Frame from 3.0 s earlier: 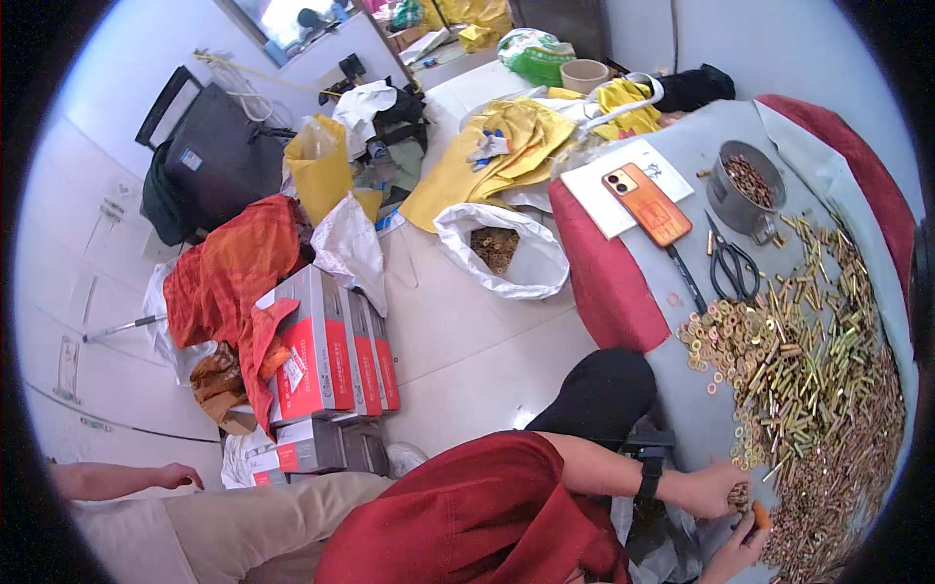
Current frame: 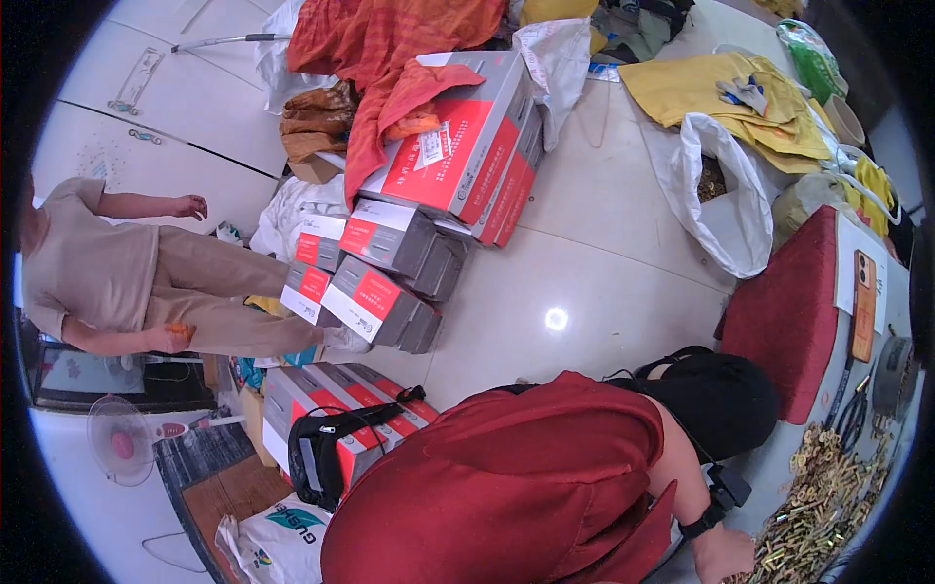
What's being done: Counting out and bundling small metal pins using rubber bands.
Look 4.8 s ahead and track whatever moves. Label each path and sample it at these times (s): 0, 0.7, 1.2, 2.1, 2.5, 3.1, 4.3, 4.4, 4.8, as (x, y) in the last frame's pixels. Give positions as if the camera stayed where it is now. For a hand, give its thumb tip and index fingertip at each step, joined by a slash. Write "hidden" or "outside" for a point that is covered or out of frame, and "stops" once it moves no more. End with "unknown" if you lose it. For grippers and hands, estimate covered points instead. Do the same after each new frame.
left hand: outside/(728, 575) outside/(731, 572) outside/(716, 577) outside/(693, 576) (680, 581)/(694, 575) (681, 583)/(693, 578) outside/(679, 580) (675, 583)/(682, 577) (677, 583)/(684, 574)

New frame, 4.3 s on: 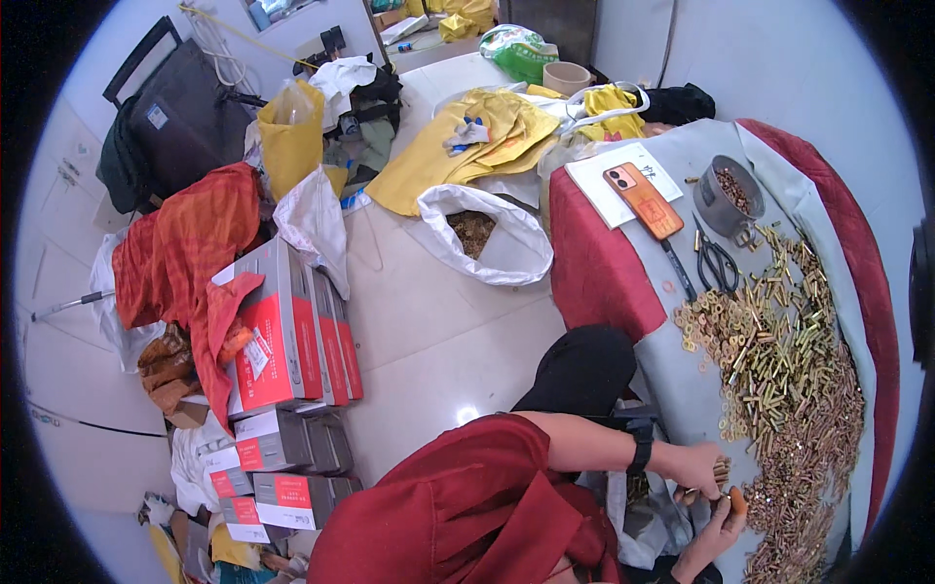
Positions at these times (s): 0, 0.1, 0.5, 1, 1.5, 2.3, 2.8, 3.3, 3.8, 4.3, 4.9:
bundle of brass-colored metal pins: (720, 472) (719, 473) (717, 470) (718, 475) (721, 479) hidden hidden (693, 478) (690, 476) stops
left hand: (711, 496)/(711, 489) (710, 494)/(712, 485) (712, 492)/(711, 482) (713, 492)/(713, 477) (714, 504)/(713, 494) (729, 484)/(726, 481) (729, 493)/(728, 491) (691, 504)/(686, 502) (684, 498)/(685, 488) stops
right hand: (729, 500)/(732, 490) (728, 498)/(729, 490) (725, 491)/(724, 488) (727, 495)/(729, 487) (728, 502)/(736, 491) (716, 482)/(722, 470) (718, 486)/(723, 474) (696, 510)/(701, 500) (691, 505)/(689, 509) (692, 489)/(689, 497) (691, 493)/(686, 500)

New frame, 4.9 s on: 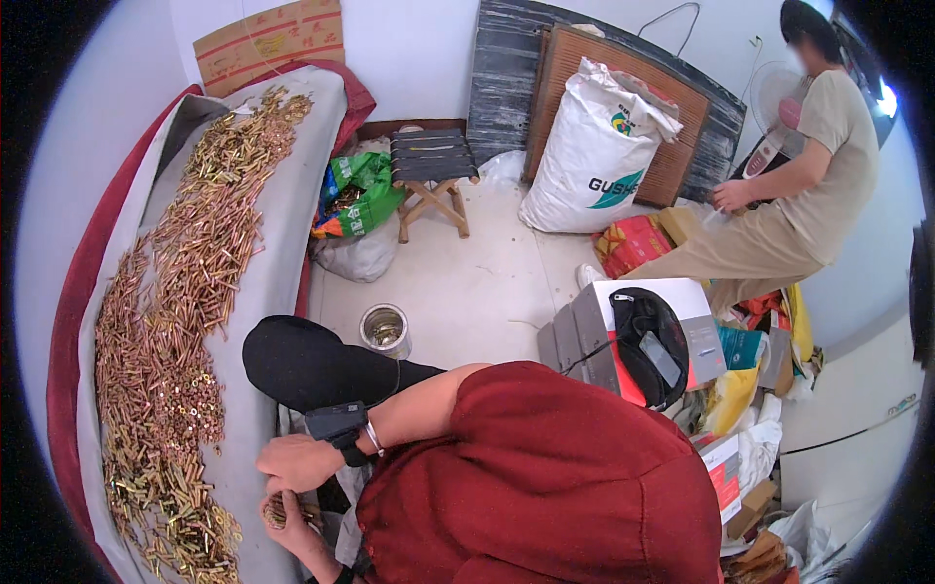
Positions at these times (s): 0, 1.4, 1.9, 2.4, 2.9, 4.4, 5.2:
bundle of brass-colored metal pins: (276, 510) (274, 516) (278, 517) (251, 528) (257, 513) (250, 527) (256, 526)
left hand: (282, 490)/(277, 493) (274, 497)/(272, 493) (286, 493)/(277, 496) (251, 504)/(245, 508) (257, 493)/(252, 496) (242, 508)/(249, 503) (251, 507)/(250, 497)
right hand: (274, 490)/(279, 472) (268, 497)/(270, 493) (270, 485)/(267, 480) (236, 503)/(234, 495) (243, 487)/(239, 483) (218, 456)/(234, 489) (225, 478)/(205, 467)

